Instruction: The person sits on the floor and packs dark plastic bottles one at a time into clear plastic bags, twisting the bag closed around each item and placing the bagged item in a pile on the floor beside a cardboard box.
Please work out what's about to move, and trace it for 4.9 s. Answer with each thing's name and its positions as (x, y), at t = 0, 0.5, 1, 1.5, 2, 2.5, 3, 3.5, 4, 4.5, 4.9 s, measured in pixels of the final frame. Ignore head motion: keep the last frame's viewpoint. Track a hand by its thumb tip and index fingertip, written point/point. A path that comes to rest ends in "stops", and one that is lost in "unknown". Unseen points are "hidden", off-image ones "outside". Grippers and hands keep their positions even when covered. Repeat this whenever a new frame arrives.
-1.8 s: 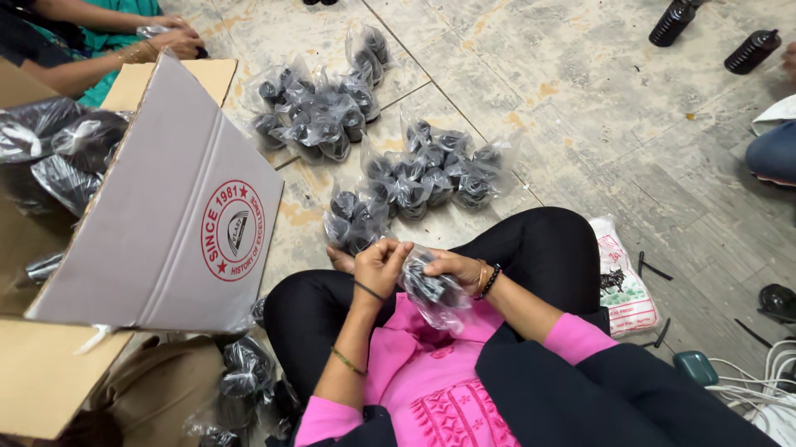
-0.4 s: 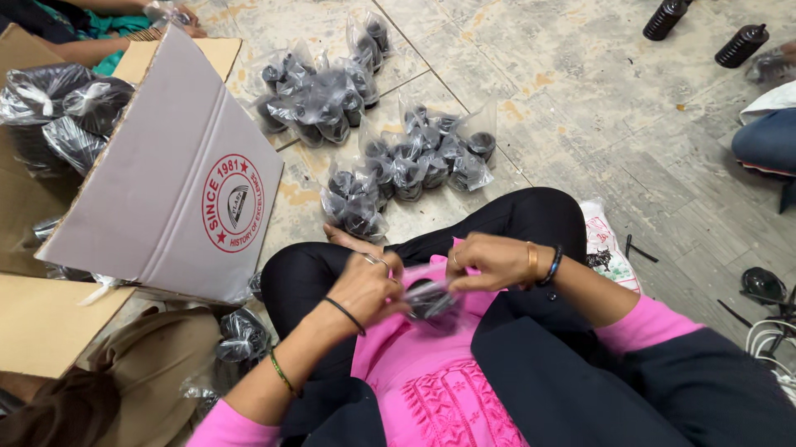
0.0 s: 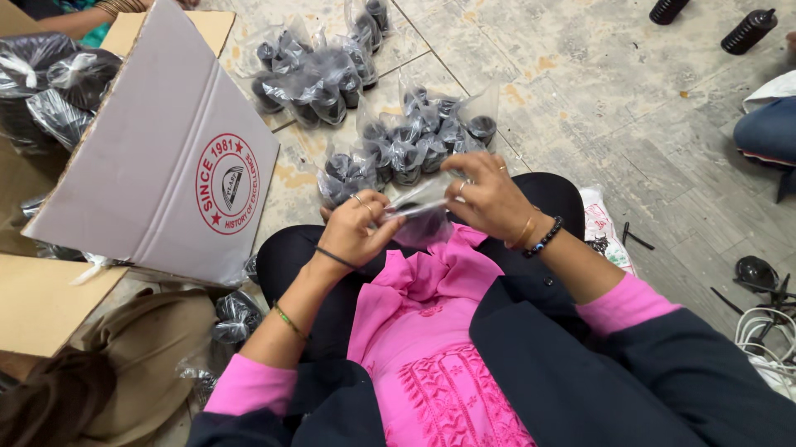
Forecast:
black ribbed bottle in clear plastic bag: (420, 219) (403, 209) (401, 231) (398, 233) (400, 238) (398, 237) (398, 238) (401, 242) (402, 241) (396, 242) (396, 248)
left hand: (396, 221)/(380, 221) (371, 187)/(371, 196) (390, 216)/(401, 215) (385, 225)/(399, 216) (386, 227)/(404, 222) (385, 228)/(401, 220) (375, 225)/(395, 217) (382, 229)/(396, 222) (387, 231)/(395, 220) (397, 240)/(389, 218) (391, 238)/(395, 224)
right hand: (447, 205)/(455, 196) (433, 182)/(432, 188) (422, 193)/(424, 184) (427, 240)/(423, 216) (423, 244)/(420, 220) (417, 252)/(419, 221) (414, 262)/(423, 225) (414, 266)/(420, 223) (415, 267)/(419, 225) (425, 250)/(427, 209) (425, 250)/(420, 233)

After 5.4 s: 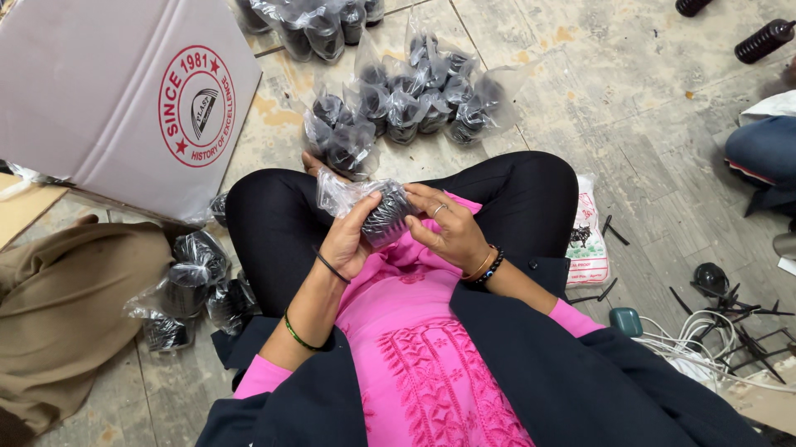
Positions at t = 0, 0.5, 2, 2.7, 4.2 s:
black ribbed bottle in clear plastic bag: (379, 211) (384, 212) (384, 211) (386, 210) (415, 248)
left hand: (374, 196)/(389, 193) (387, 206)/(391, 194) (373, 199)/(390, 197) (374, 198)/(392, 197) (402, 230)/(392, 235)
right hand: (409, 221)/(407, 194) (416, 225)/(408, 191) (406, 225)/(403, 207) (399, 238)/(403, 206) (425, 259)/(430, 225)

